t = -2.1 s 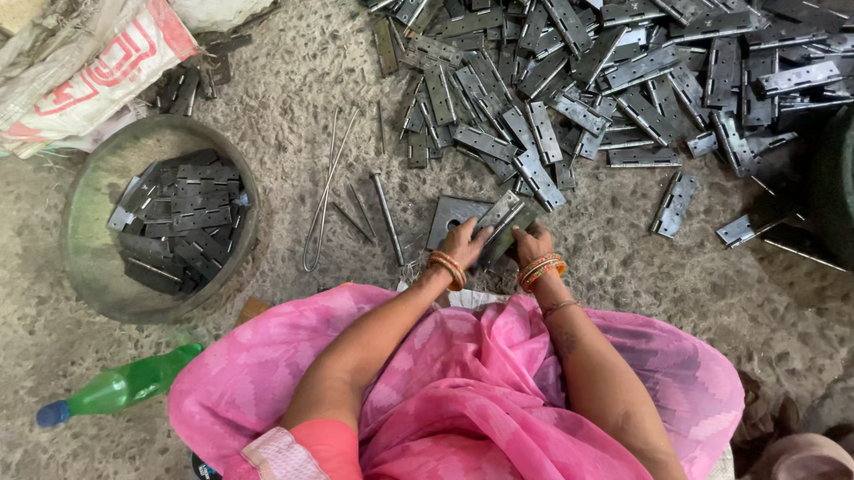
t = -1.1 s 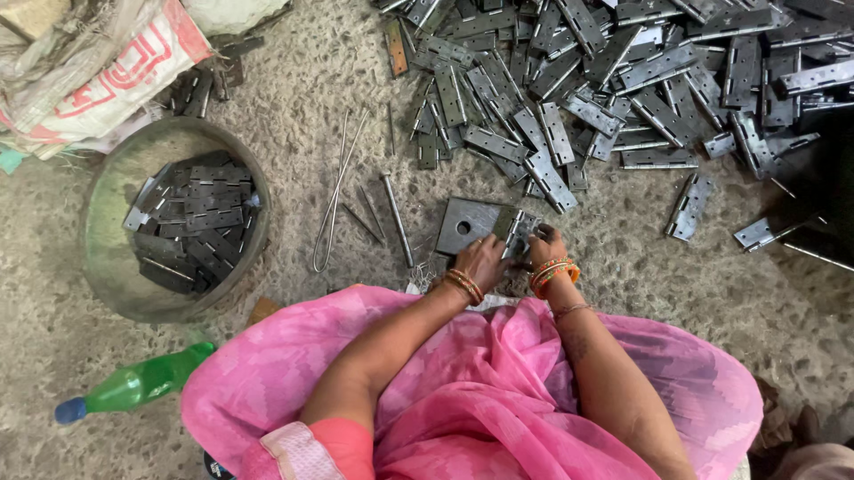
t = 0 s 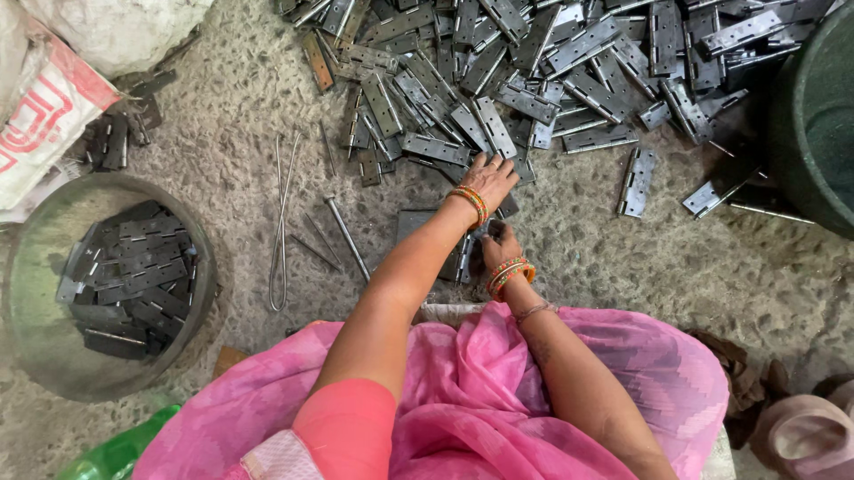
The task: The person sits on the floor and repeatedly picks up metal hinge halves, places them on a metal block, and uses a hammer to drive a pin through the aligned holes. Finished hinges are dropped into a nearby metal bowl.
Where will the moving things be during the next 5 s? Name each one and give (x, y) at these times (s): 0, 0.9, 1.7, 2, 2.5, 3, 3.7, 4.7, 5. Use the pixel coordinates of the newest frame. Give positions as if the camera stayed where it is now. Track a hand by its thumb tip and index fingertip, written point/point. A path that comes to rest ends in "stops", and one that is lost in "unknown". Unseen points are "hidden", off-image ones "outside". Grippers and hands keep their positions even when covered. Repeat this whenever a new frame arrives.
steel butt hinge: (463, 257) (466, 250) (466, 251) (467, 248) (463, 249) (475, 241) (468, 253) (465, 250) (463, 248)
steel butt hinge: (500, 195) (449, 182) (408, 182) (418, 221) (419, 215) (473, 245) (462, 248) (343, 156) (416, 224)
left hand: (507, 182)/(517, 172) (443, 181)/(430, 172) (414, 211)/(398, 197) (417, 244)/(406, 230) (415, 242)/(406, 232) (478, 270)/(460, 250) (474, 272)/(467, 257) (369, 198)/(345, 187) (407, 249)/(403, 237)
right hand: (483, 229)/(494, 219) (480, 227)/(495, 213) (479, 222)/(493, 206) (481, 224)/(490, 208) (479, 222)/(486, 205) (485, 212)/(474, 214) (488, 231)/(479, 231) (498, 211)/(487, 207) (495, 215)/(486, 211)

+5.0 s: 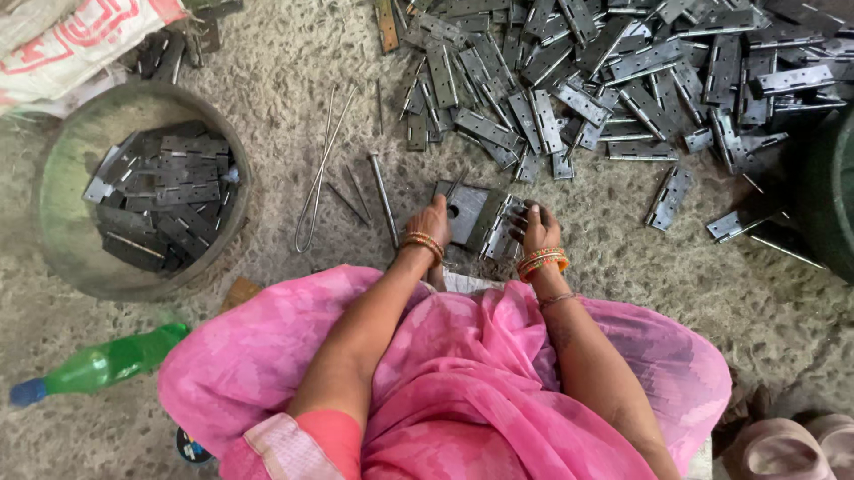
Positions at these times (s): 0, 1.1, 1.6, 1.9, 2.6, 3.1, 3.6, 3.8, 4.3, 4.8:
long steel bolt used as a hammer: (384, 200) (384, 200) (384, 200) (384, 200) (384, 200) (381, 189) (378, 191) (373, 182) (374, 86) (505, 153)
steel butt hinge: (498, 224) (562, 224) (570, 214) (564, 216) (566, 223) stops
steel butt hinge: (451, 197) (503, 227) (503, 219) (502, 221) (515, 214) (525, 206) (517, 209) stops
left hand: (441, 217)/(440, 205) (501, 248)/(480, 213) (502, 256)/(494, 213) (495, 236)/(491, 211) (515, 227)/(509, 200) (400, 203)/(383, 199) (389, 218)/(380, 219) (383, 179)/(385, 198) (419, 172)/(425, 142) (478, 192)/(472, 183)
right hand: (535, 199)/(525, 195) (587, 193)/(585, 196) (556, 214)/(590, 216) (537, 211)/(552, 207) (520, 205)/(522, 200) (512, 202)/(526, 194) (504, 207)/(512, 193) stops

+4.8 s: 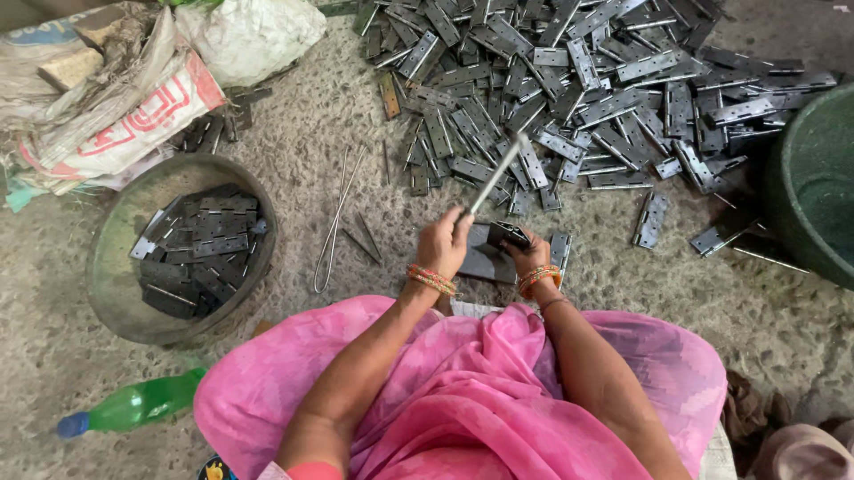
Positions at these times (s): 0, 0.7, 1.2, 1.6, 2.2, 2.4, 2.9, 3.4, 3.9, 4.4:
long steel bolt used as a hammer: (491, 183) (485, 215) (505, 241) (460, 152) (459, 187) (419, 126) (455, 208) (425, 235) (428, 244) (428, 244)
steel butt hinge: (508, 237) (505, 239) (507, 242) (507, 233) (507, 231) (508, 228) (510, 230) (518, 240) (499, 238) (353, 170)
left hand: (470, 215)/(466, 209) (471, 233)/(464, 230) (481, 261)/(475, 253) (442, 213)/(438, 201) (448, 221)/(441, 222) (422, 200)/(418, 187) (444, 233)/(436, 237) (427, 250)/(418, 252) (492, 251)/(477, 239) (332, 185)/(338, 183)
right hand: (498, 238)/(502, 225) (495, 240)/(498, 226) (497, 240)/(499, 223) (495, 234)/(502, 222) (494, 232)/(499, 221) (493, 231)/(498, 221) (495, 227)/(501, 219) (517, 232)/(523, 223) (497, 232)/(497, 221) (418, 185)/(421, 163)

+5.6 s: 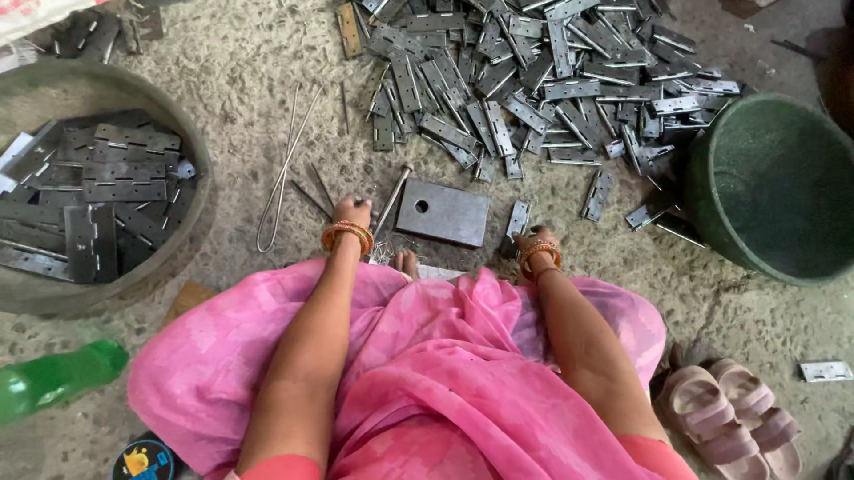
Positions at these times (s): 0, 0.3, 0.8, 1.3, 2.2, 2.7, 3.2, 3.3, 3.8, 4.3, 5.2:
long steel bolt used as a hammer: (391, 201) (392, 199) (392, 199) (392, 197) (394, 195) (391, 183) (565, 163) (575, 178) (580, 175) (487, 188) (488, 117)
steel butt hinge: (516, 224) (517, 222) (507, 223) (495, 221) (495, 220) (494, 221) hidden hidden hidden (480, 218) (465, 208)
left hand: (374, 193)/(364, 199) (389, 224)/(376, 214) (386, 228)/(374, 218) (384, 226)/(373, 218) (383, 229)/(373, 214) (387, 196)/(377, 203) (528, 183)/(524, 174) (530, 193)/(533, 180) (534, 185)/(552, 168) (468, 193)/(463, 192) (462, 173)/(455, 154)
right hand: (506, 230)/(533, 224) (503, 235)/(535, 225) (498, 224)/(514, 226) (482, 224)/(501, 217) (486, 213)/(502, 203) (489, 216)/(505, 206) (488, 211)/(503, 203) (491, 210)/(502, 205) (492, 215)/(499, 214) (477, 215)/(489, 205) (480, 204)/(492, 191)

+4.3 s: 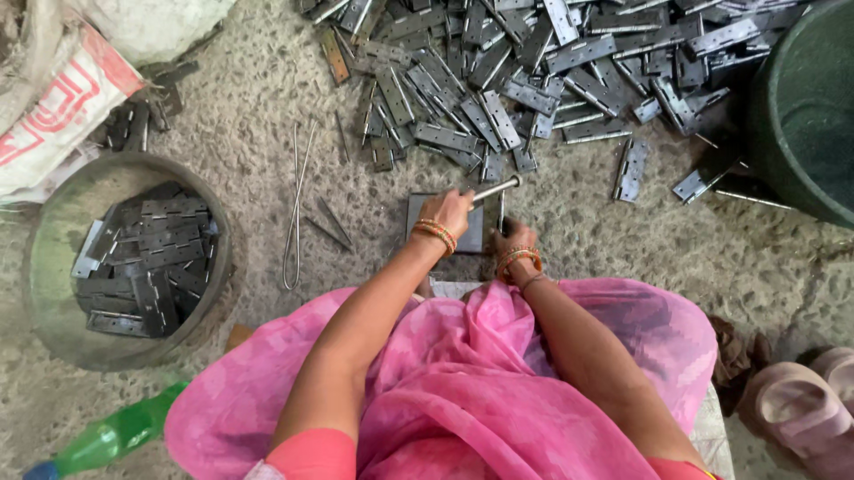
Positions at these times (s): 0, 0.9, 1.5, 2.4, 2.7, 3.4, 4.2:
long steel bolt used as a hammer: (490, 192) (444, 135) (447, 208) (468, 207) (459, 237) (425, 217) (395, 229)
steel butt hinge: (494, 221) (470, 218) (472, 221) (490, 230) (489, 231) (486, 232) (451, 234)
left hand: (468, 203)/(464, 202) (427, 201)/(417, 181) (435, 228)/(425, 231) (441, 239)/(430, 238) (442, 252)/(433, 249) (412, 237)/(404, 241) (457, 237)/(457, 237)
right hand: (484, 222)/(498, 208) (484, 211)/(495, 194) (493, 202)/(512, 182) (499, 233)/(509, 229) (505, 237)/(519, 231) (507, 237)/(522, 239) (473, 236)/(469, 235)

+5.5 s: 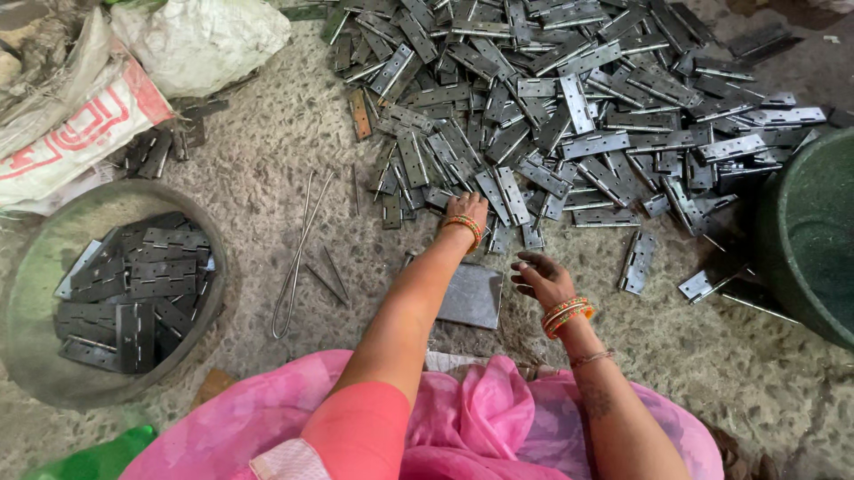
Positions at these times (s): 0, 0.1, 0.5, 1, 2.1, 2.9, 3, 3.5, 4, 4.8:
steel butt hinge with rusty leaf: (448, 201) (455, 205) (464, 213) (434, 258) (491, 271) (478, 294) stops
steel butt hinge: hidden hidden hidden hidden hidden hidden hidden hidden (454, 231) (431, 271)
left hand: (485, 202)/(487, 193) (481, 205)/(484, 199) (466, 219)/(461, 203) (424, 277)/(415, 262) (458, 273)/(467, 277) (456, 298)/(449, 277) (455, 285)/(451, 265) (484, 219)/(450, 224) (449, 227)/(451, 235) (428, 286)/(420, 274)
right hand: (524, 264)/(519, 255) (521, 264)/(516, 255) (514, 266)/(509, 258) (510, 271)/(505, 263) (490, 260)/(489, 256) (497, 288)/(500, 271) (501, 279)/(504, 263) (506, 274)/(510, 260) stops

